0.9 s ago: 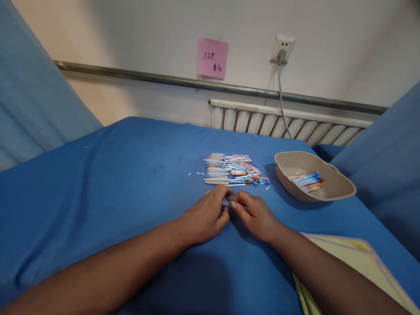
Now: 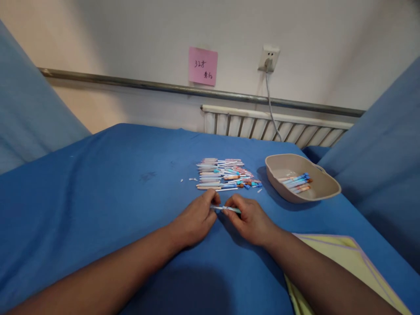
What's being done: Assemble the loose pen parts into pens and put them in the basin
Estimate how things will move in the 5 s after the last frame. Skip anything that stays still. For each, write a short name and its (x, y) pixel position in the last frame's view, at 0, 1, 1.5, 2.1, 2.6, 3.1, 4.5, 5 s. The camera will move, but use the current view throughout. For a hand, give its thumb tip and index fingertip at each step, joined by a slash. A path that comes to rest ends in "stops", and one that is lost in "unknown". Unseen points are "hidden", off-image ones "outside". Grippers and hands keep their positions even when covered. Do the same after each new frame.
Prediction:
translucent grey pen grip section: (214, 207) (201, 190) (204, 191) (207, 195) (207, 197) (208, 199) (212, 206) (216, 210)
white pen refill: hidden (212, 184) (214, 186) (220, 192) (220, 195) (223, 197) (222, 207) (223, 210)
pen barrel with teal end: (232, 209) (254, 201) stops
pink patterned pen barrel: hidden hidden hidden hidden hidden (237, 197) (231, 208) (232, 211)
left hand: (214, 211)/(221, 208) (201, 196)/(207, 191) (205, 196)/(211, 193) (207, 198)/(215, 196) (209, 201)/(213, 198) (210, 202)/(216, 201) (215, 213)/(222, 197) (219, 215)/(225, 201)
right hand: (227, 212)/(226, 211) (253, 189)/(250, 189) (254, 186)/(249, 179) (237, 195)/(234, 188) (237, 197)/(233, 188) (237, 200)/(234, 198) (229, 209)/(229, 210) (228, 212)/(228, 209)

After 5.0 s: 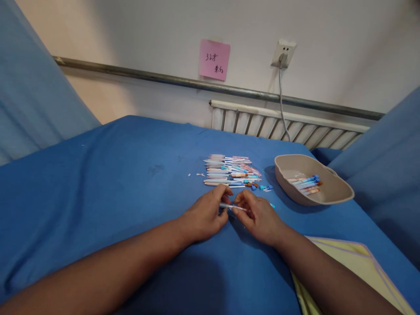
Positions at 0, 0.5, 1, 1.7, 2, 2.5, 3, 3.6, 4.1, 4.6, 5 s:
translucent grey pen grip section: (224, 206) (221, 203) (222, 205) (217, 198) (223, 205) (223, 200) (218, 197) (216, 190) (218, 192) (215, 197) (215, 195)
white pen refill: (230, 207) (230, 204) (230, 206) (232, 200) (232, 205) (234, 198) (247, 186) (248, 200) stops
pink patterned pen barrel: (240, 208) (239, 205) (237, 207) (245, 202) (245, 205) (249, 193) (269, 181) (262, 187) stops
left hand: (226, 211)/(233, 197) (223, 209)/(230, 195) (225, 211)/(231, 200) (220, 203)/(227, 194) (229, 210)/(233, 208) (227, 201)/(229, 205) (220, 199)/(224, 195) (221, 194)/(219, 187) (222, 193)/(218, 194) (219, 200)/(219, 200) (218, 200)/(217, 200)
right hand: (236, 209)/(236, 206) (237, 208)/(235, 207) (237, 207)/(236, 214) (245, 202)/(242, 205) (239, 207)/(236, 206) (241, 196)/(244, 197) (263, 180)/(265, 184) (253, 187)/(255, 191) stops

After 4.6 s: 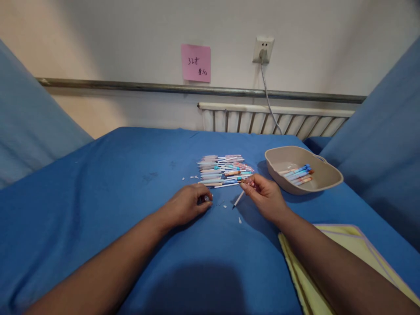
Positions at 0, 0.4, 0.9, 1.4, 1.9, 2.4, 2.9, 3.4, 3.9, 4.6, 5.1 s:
translucent grey pen grip section: (207, 199) (208, 197) (208, 196) (208, 190) (217, 201) (208, 190) (208, 191) (208, 193) (209, 193) (212, 192) (214, 196)
white pen refill: (239, 199) (239, 197) (235, 195) (231, 183) (240, 180) (240, 185) (239, 186) (238, 187) (235, 191) (240, 185) (239, 186)
pink patterned pen barrel: (250, 182) (251, 183) (250, 182) (250, 179) (252, 198) (252, 198) (252, 198) (252, 198) hidden hidden hidden
left hand: (212, 201)/(212, 201) (211, 201)/(210, 202) (210, 200)/(209, 202) (210, 195)/(214, 191) (218, 203)/(221, 204) (220, 194)/(216, 196) (223, 196)/(218, 198) (223, 197)/(219, 199) (223, 198)/(219, 199) (214, 190)/(220, 196) (218, 192)/(221, 198)
right hand: (243, 186)/(247, 191) (243, 185)/(247, 190) (243, 183)/(245, 188) (244, 177)/(245, 180) (246, 175)/(247, 177) (249, 177)/(249, 181) (248, 178)/(249, 182) (246, 180)/(247, 184) (237, 187)/(239, 191) (245, 180)/(245, 185) (243, 182)/(243, 187)

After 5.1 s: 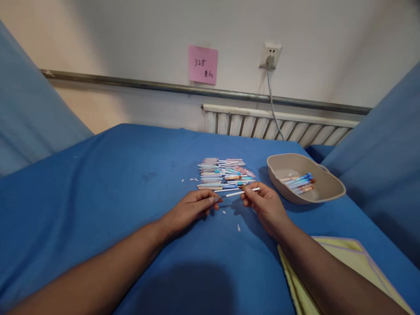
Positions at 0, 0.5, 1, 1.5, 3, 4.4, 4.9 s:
translucent grey pen grip section: (215, 201) (215, 202) (215, 202) (219, 208) (224, 214) (217, 200) (218, 205)
white pen refill: (241, 192) (241, 193) (241, 193) (237, 201) (232, 208) (223, 192) (226, 197)
pen barrel with teal end: hidden hidden hidden hidden hidden (257, 200) (248, 191)
left hand: (219, 198)/(222, 203) (220, 201)/(223, 204) (218, 200)/(223, 203) (223, 208)/(226, 210) (230, 214)/(231, 213) (223, 201)/(223, 197) (225, 206)/(226, 204)
right hand: (246, 189)/(245, 193) (244, 189)/(245, 193) (244, 189)/(244, 193) (239, 197)/(239, 202) (236, 198)/(241, 206) (257, 195)/(258, 195) (251, 192)/(249, 191)

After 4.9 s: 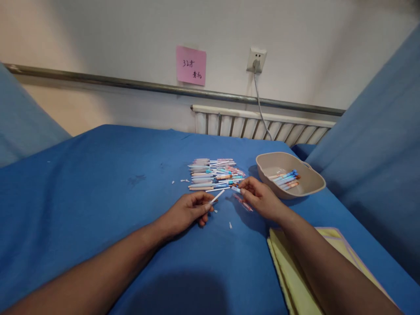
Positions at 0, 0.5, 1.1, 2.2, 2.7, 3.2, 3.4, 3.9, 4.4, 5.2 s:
translucent grey pen grip section: (209, 205) (213, 209) (207, 210) (211, 211) (214, 210) (210, 214) (208, 214) (209, 210) (210, 208) (216, 208)
white pen refill: (217, 197) (220, 205) hidden hidden hidden hidden hidden hidden hidden hidden
pen barrel with teal end: (238, 190) (236, 198) (229, 206) (229, 205) (229, 206) (226, 209) (225, 210) (225, 211) (225, 209) (229, 200)
left hand: (216, 206)/(217, 204) (218, 214)/(221, 212) (217, 213)/(215, 208) (214, 213)/(216, 211) (219, 211)/(213, 212) (215, 217)/(214, 216) (215, 217)/(215, 217) (211, 214)/(216, 209) (214, 214)/(219, 209) (224, 208)/(219, 205)
right hand: (241, 190)/(240, 190) (234, 197)/(234, 201) (228, 208)/(225, 209) (228, 208)/(225, 208) (227, 209)/(224, 210) (225, 215)/(222, 213) (224, 215)/(221, 215) (220, 213)/(219, 215) (221, 212)/(221, 214) (218, 209)/(221, 208)

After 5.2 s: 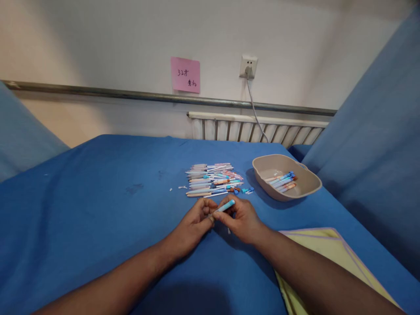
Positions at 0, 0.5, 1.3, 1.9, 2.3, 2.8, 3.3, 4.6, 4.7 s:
translucent grey pen grip section: (213, 214) (213, 215) (214, 217) (214, 216) (212, 213) (203, 216) (207, 210) (206, 212) (203, 209)
white pen refill: hidden hidden hidden (221, 207) (220, 203) (211, 199) (214, 197) (218, 204) (216, 204)
pen barrel with teal end: (226, 207) (225, 202) (225, 204) (235, 194) (246, 186) (246, 192) (246, 191) hidden hidden
pink patterned pen barrel: hidden hidden hidden hidden (241, 208) (241, 208) (236, 206) (232, 192) (231, 194)
left hand: (222, 214)/(217, 211) (220, 214)/(216, 209) (221, 217)/(219, 209) (216, 220)/(217, 217) (212, 221)/(217, 215) (206, 216)/(210, 212) (210, 221)/(213, 211) (212, 212)/(214, 216) (208, 210)/(212, 212)
right hand: (216, 216)/(219, 214) (217, 215)/(216, 211) (216, 213)/(221, 213) (230, 197)/(231, 198) (242, 186)/(242, 189) (244, 195)/(250, 192) (239, 205)/(242, 206) (237, 191)/(238, 198) (238, 193)/(240, 197)

